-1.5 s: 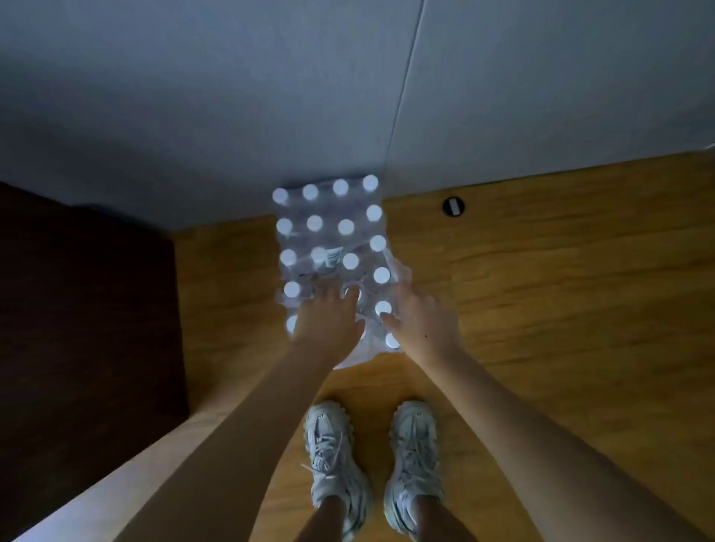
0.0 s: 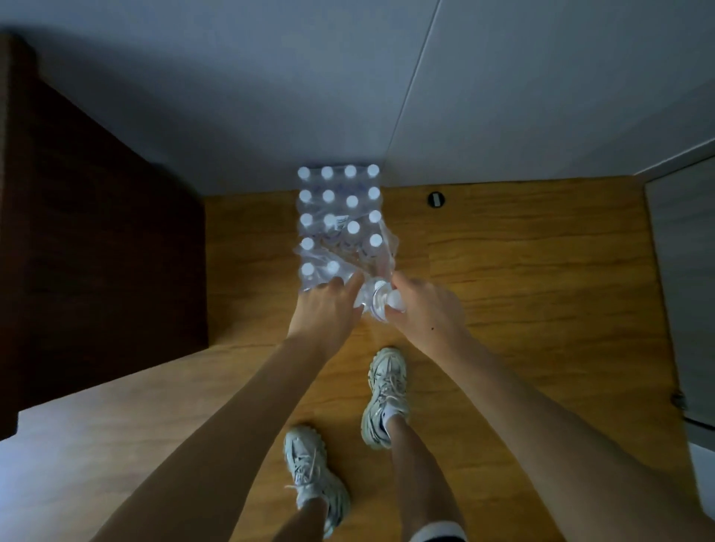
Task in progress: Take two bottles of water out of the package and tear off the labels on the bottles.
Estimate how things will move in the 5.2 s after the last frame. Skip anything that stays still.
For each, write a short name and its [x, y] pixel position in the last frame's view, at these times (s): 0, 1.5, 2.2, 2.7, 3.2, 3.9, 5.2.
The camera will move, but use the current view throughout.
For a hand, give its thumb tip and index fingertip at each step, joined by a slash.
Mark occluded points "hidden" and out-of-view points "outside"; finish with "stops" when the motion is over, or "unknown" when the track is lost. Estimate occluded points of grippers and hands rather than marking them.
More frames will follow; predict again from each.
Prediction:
clear water bottle with white cap: hidden [344, 328] [344, 351] [346, 361] [338, 368] [334, 360] [333, 359]
clear water bottle with white cap: [384, 300] [363, 342] [365, 349] stops
blue and white bottle label: hidden [343, 335] [342, 350] [343, 351] [335, 355] [334, 353] [331, 343]
left hand: [361, 300]/[356, 276] [352, 337]/[345, 311] [350, 349]/[336, 322] [344, 358]/[344, 335] [339, 367]/[344, 350] [347, 364]/[335, 343] [339, 359]/[335, 343]
right hand: [384, 304]/[390, 280] [360, 334]/[368, 324] [340, 365]/[345, 334] [340, 371]/[342, 344] [336, 371]/[334, 348] [347, 344]/[346, 346] [353, 337]/[351, 340]

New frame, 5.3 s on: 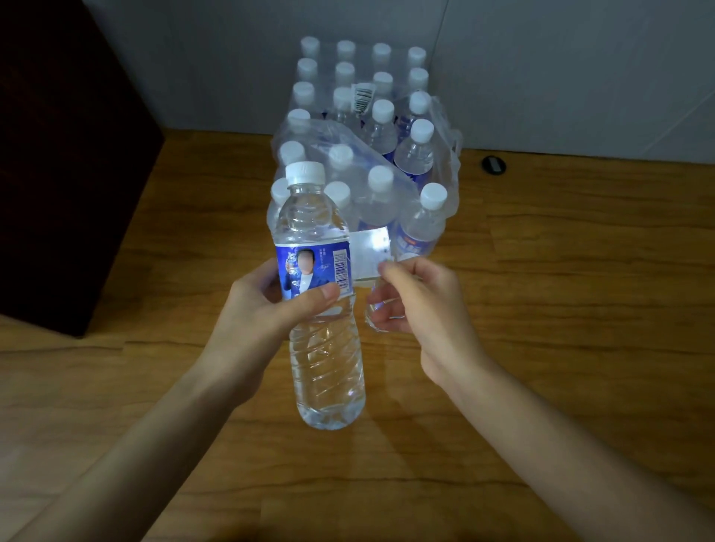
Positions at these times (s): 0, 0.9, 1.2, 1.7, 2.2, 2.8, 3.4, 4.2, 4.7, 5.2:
clear water bottle with white cap: [320, 302] [340, 295] [343, 296] [363, 296] [373, 267] [359, 258] [361, 260] [328, 275] [301, 298] [307, 302]
clear water bottle with white cap: [384, 313] [384, 313] [384, 313] [384, 313] [384, 313] [384, 313] [384, 313] [384, 313] [384, 313] [392, 295]
blue and white bottle label: [322, 269] [340, 259] [342, 261] [352, 258] [330, 260] [332, 301] [329, 316] [352, 354] stops
left hand: [338, 294]/[332, 270] [341, 274]/[353, 261] [301, 249]/[299, 213] [323, 261]/[320, 264] [306, 277]/[289, 250] [340, 285]/[329, 293] [357, 280]/[346, 303] [356, 287]/[338, 213] [329, 317]/[293, 250] [329, 319]/[299, 262]
right hand: [378, 265]/[376, 280] [318, 312]/[342, 257] [337, 321]/[341, 262] [375, 306]/[349, 259] [370, 301]/[376, 236] [355, 300]/[380, 233] [365, 313]/[384, 230] [328, 324]/[365, 234] [393, 290]/[404, 244] [387, 275]/[408, 264]

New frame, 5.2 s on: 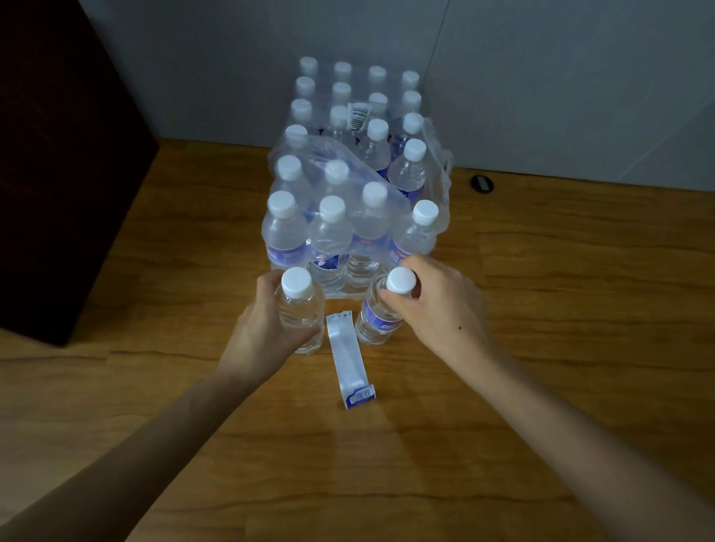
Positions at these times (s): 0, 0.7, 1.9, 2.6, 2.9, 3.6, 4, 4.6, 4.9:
clear water bottle with white cap: [384, 307] [409, 309] [411, 335] [375, 302] [372, 294] [372, 308] [374, 307] [377, 311] [406, 311]
blue and white bottle label: [380, 317] [402, 314] [411, 307] [369, 293] [365, 292] [367, 286] [369, 275] [368, 277] [399, 284]
left hand: [321, 330]/[293, 273] [404, 351]/[389, 264] [423, 373]/[407, 302] [401, 328]/[338, 272] [390, 322]/[336, 269] [403, 327]/[342, 273] [404, 327]/[356, 273] [419, 330]/[356, 271] [419, 353]/[375, 263]
right hand: [380, 288]/[400, 278] [404, 237]/[426, 247] [428, 213]/[418, 214] [402, 288]/[402, 288] [404, 283]/[401, 288] [415, 278]/[411, 280] [436, 266]/[438, 265] [362, 321]/[374, 269] [371, 329]/[382, 271]

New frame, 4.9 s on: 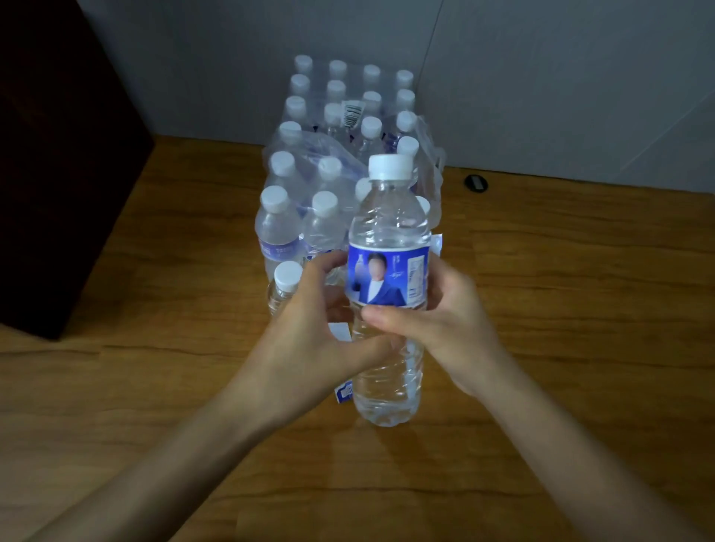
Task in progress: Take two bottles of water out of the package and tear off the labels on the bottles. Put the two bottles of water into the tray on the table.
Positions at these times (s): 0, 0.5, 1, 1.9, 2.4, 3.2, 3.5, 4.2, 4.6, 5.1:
clear water bottle with white cap: [284, 294] [284, 294] [284, 294] [284, 294] [284, 294] [294, 280] [293, 41] hidden hidden hidden
clear water bottle with white cap: [389, 296] [404, 305] [401, 328] [407, 297] [358, 286] [349, 294] [398, 160] hidden hidden hidden
blue and white bottle label: [388, 276] [393, 274] [388, 290] [337, 395] [304, 410] stops
left hand: [405, 341]/[364, 254] [381, 274]/[360, 275] [375, 297]/[358, 304] [341, 381]/[346, 354] [307, 310]/[265, 254] [322, 308]/[305, 265] [339, 214]/[310, 142] unknown
right hand: [358, 318]/[370, 262] [383, 320]/[374, 267] [368, 343]/[371, 282] [370, 321]/[407, 257] [330, 303]/[366, 257] [324, 309]/[342, 271] [349, 181]/[384, 130] unknown

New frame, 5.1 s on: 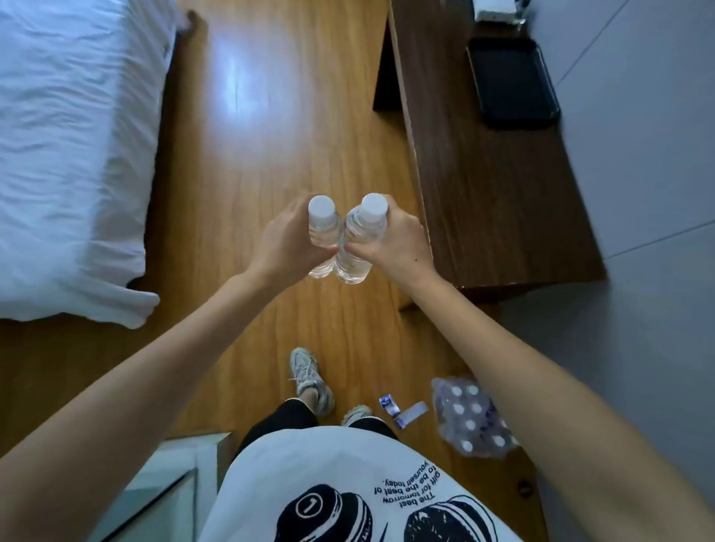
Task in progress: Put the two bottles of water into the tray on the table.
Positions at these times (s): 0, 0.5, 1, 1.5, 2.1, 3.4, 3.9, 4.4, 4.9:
clear water bottle with white cap: [324, 235] [287, 98] outside outside outside outside outside outside outside
clear water bottle with white cap: [362, 237] [321, 96] outside outside outside [485, 5] outside [525, 14] [558, 19]
left hand: [347, 244]/[327, 212] [304, 113]/[289, 79] outside outside outside [471, 16]/[489, 2] outside [514, 16]/[529, 3] [550, 15]/[562, 4]
right hand: [341, 245]/[365, 209] [303, 103]/[326, 74] outside outside outside [472, 14]/[492, 17] outside/[537, 6] [515, 15]/[536, 25] [551, 15]/[570, 26]

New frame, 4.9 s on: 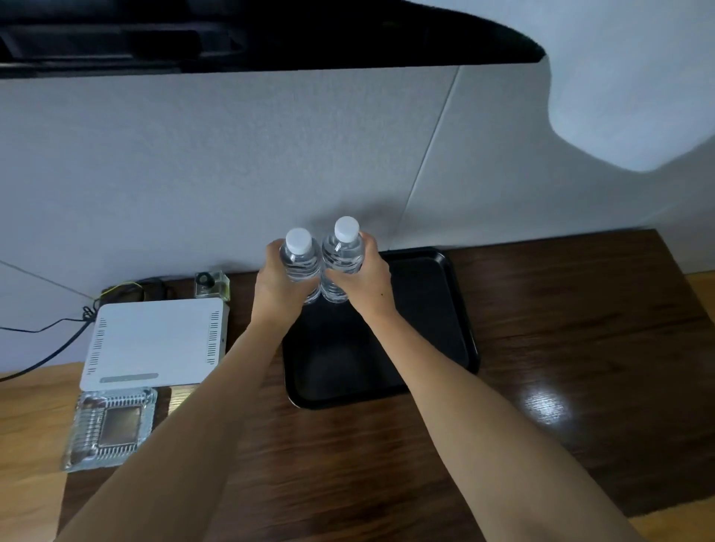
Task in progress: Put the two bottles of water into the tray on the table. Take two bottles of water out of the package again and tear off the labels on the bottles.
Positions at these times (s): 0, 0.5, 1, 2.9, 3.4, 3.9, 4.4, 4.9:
left hand: [324, 272]/[291, 243] [316, 269]/[282, 226] [323, 348]/[304, 290] outside unknown
right hand: [319, 269]/[348, 236] [318, 268]/[352, 226] [359, 344]/[394, 274] outside outside outside outside outside

